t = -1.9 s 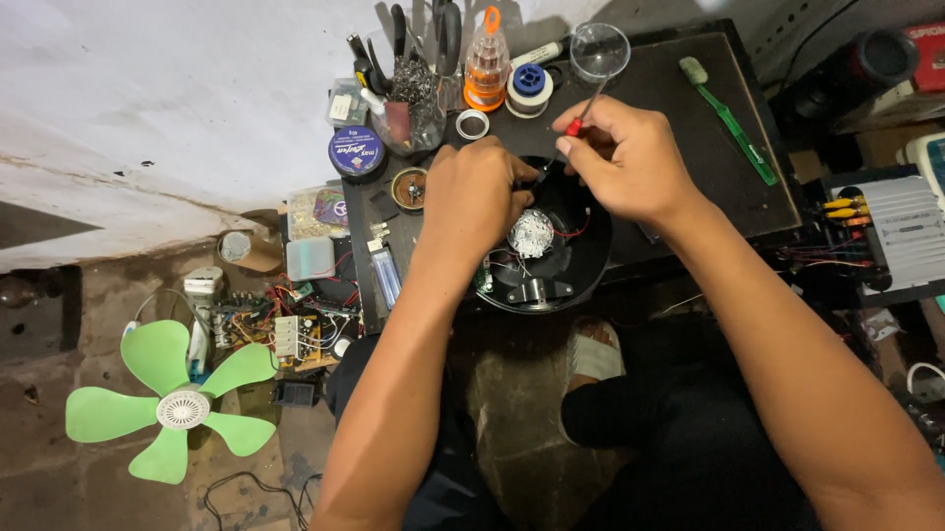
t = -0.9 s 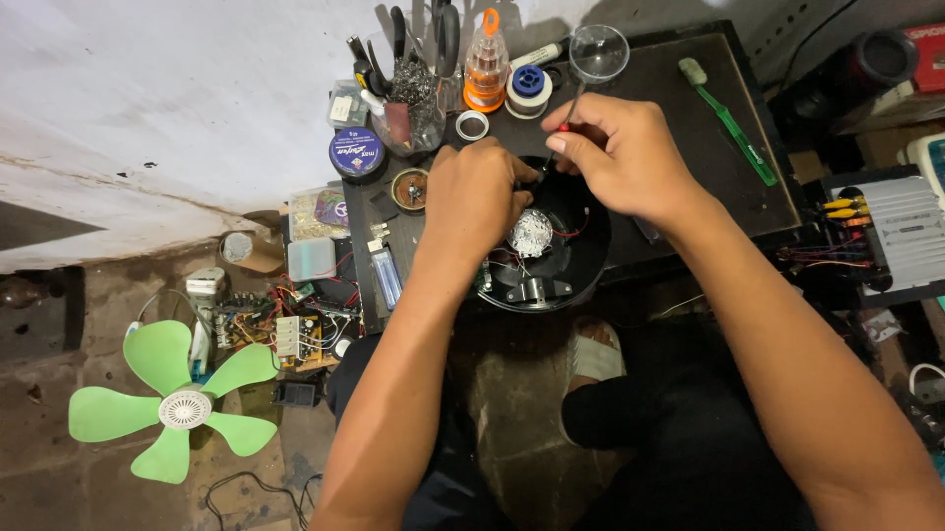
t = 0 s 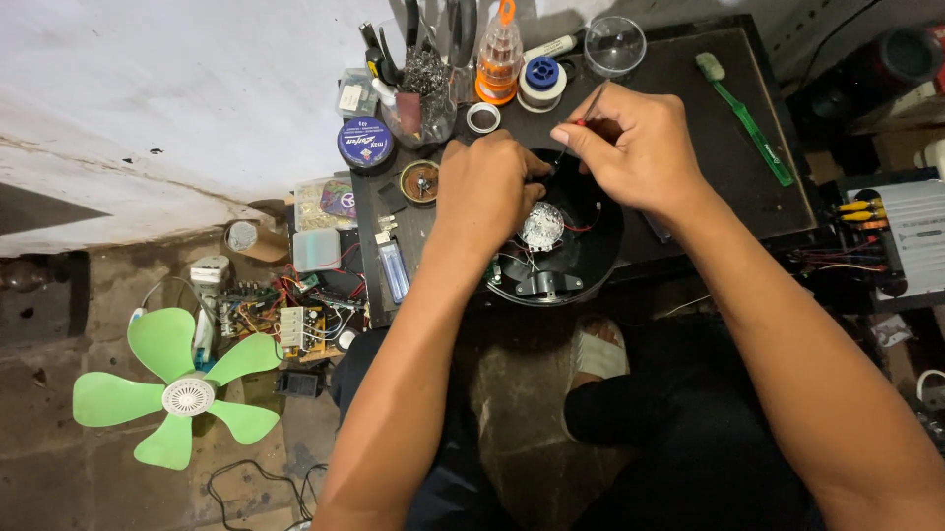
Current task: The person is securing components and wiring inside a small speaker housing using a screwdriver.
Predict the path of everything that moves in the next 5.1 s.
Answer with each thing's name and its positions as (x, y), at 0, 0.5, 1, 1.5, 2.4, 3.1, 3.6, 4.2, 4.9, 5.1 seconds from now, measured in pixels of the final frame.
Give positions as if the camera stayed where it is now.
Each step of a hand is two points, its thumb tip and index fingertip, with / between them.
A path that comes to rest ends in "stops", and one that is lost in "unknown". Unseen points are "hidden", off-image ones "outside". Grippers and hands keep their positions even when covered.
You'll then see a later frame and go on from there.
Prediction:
right hand: (558, 129)/(572, 135) (555, 117)/(591, 130) (544, 119)/(585, 127) (553, 129)/(565, 136) (550, 130)/(559, 135) (556, 129)/(559, 132) (564, 127)/(567, 131) (557, 128)/(570, 127) (552, 121)/(573, 119) (556, 125)/(566, 114)

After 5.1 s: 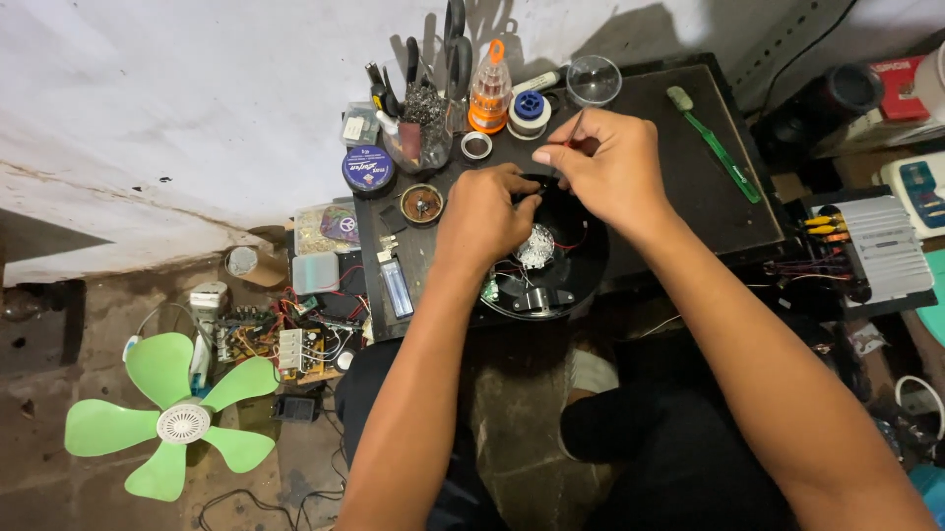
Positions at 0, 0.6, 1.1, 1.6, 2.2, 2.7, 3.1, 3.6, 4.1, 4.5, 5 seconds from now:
red-handled screwdriver: (567, 143) (568, 145) (566, 145) (580, 151) (543, 187) (539, 187) (536, 189) (542, 192) (526, 190) stops
left hand: (531, 199)/(537, 186) (533, 200)/(539, 187) (534, 203)/(539, 187) (485, 177)/(495, 158) (479, 189)/(486, 184) (478, 180)/(485, 168) stops
right hand: (543, 151)/(552, 141) (539, 150)/(549, 146) (555, 154)/(557, 146) (559, 164)/(557, 157) (519, 204)/(513, 185) (513, 193)/(517, 185) (524, 195)/(512, 180) (524, 192)/(517, 185) (516, 194)/(519, 190) (513, 203)/(513, 188) (512, 202)/(506, 182)

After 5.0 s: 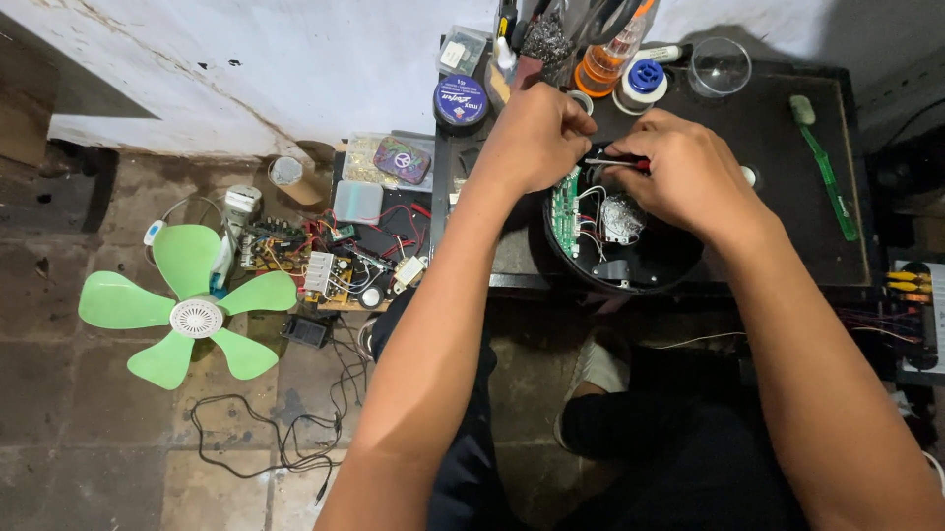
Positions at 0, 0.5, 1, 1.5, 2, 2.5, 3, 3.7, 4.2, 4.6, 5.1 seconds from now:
red-handled screwdriver: (638, 164) (658, 164) (673, 153) (716, 146) (691, 155) (677, 161) (674, 160) (663, 168) (656, 164) (654, 168) (649, 174)
left hand: (587, 142)/(593, 135) (588, 142)/(593, 139) (633, 150)/(641, 144) (634, 133)/(633, 123) (596, 132)/(605, 126) (588, 152)/(596, 146) (586, 153)/(597, 148) (605, 176)/(612, 151) (603, 167)/(612, 153) (605, 169)/(591, 151) (601, 174)/(589, 138)
right hand: (612, 174)/(610, 152) (630, 174)/(645, 172) (624, 161)/(640, 158) (657, 166)/(659, 142) (638, 180)/(641, 164) (631, 183)/(633, 167) (630, 184)/(631, 169) (636, 182)/(631, 158) (629, 182)/(638, 166) (631, 179)/(630, 164) (629, 181)/(627, 164)

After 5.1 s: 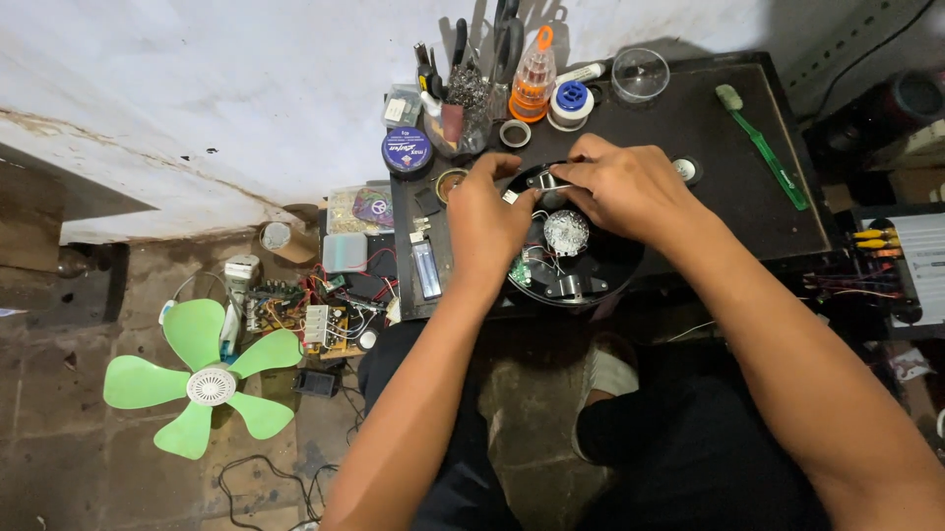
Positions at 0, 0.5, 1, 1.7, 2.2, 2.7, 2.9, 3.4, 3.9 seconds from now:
red-handled screwdriver: (582, 184) (578, 183) (607, 141) (591, 128) (569, 145) (563, 148) (561, 149) (557, 147) (551, 140)
right hand: (565, 194)/(560, 179) (564, 189)/(559, 176) (608, 152)/(580, 126) (582, 143)/(568, 129) (555, 155)/(550, 150) (554, 158)/(544, 155) (551, 157)/(543, 156) (543, 154)/(538, 152) (537, 148)/(536, 151)

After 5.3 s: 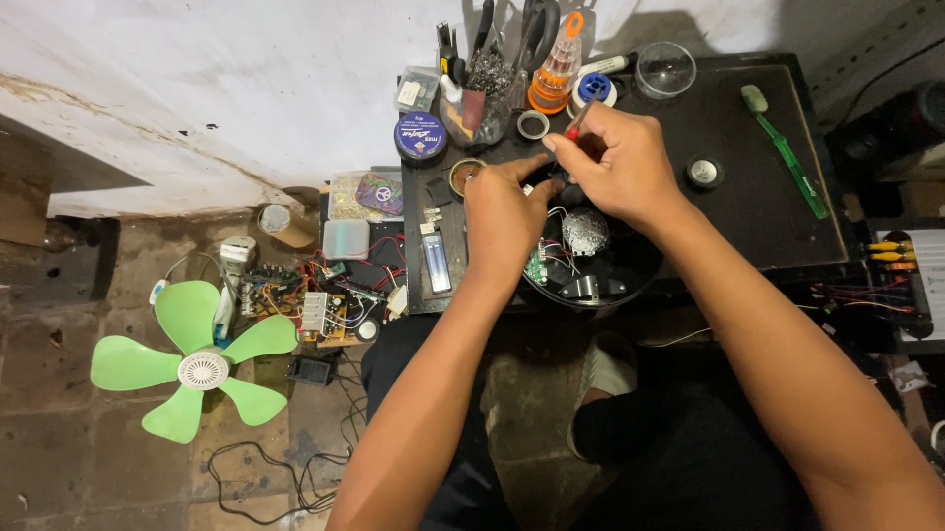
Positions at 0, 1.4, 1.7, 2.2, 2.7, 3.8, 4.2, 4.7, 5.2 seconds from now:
red-handled screwdriver: (571, 133) (595, 122) (591, 131) (580, 136) (577, 131) (578, 126) (581, 128) (573, 130) (568, 132)
right hand: (556, 135)/(569, 150) (573, 130)/(577, 138) (566, 139)/(568, 150) (554, 147)/(562, 153) (552, 139)/(571, 146) (544, 137)/(586, 158) (547, 138)/(585, 150) (539, 137)/(576, 153) (555, 125)/(559, 132)

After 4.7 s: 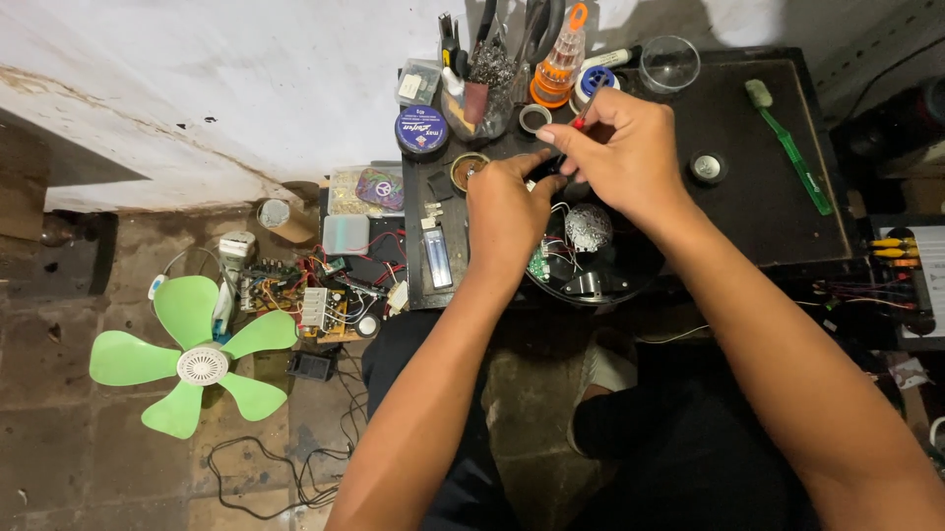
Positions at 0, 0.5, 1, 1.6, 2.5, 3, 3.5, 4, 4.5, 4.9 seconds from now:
red-handled screwdriver: (577, 124) (572, 125) (595, 117) (595, 120) (577, 119) stops
right hand: (542, 130)/(579, 147) (559, 119)/(563, 125) (581, 118)/(579, 121) (574, 123)/(570, 125) (553, 125)/(582, 134) (559, 126)/(582, 131) (555, 128)/(577, 129) (547, 129)/(590, 138) (550, 110)/(598, 141) (530, 114)/(568, 143)

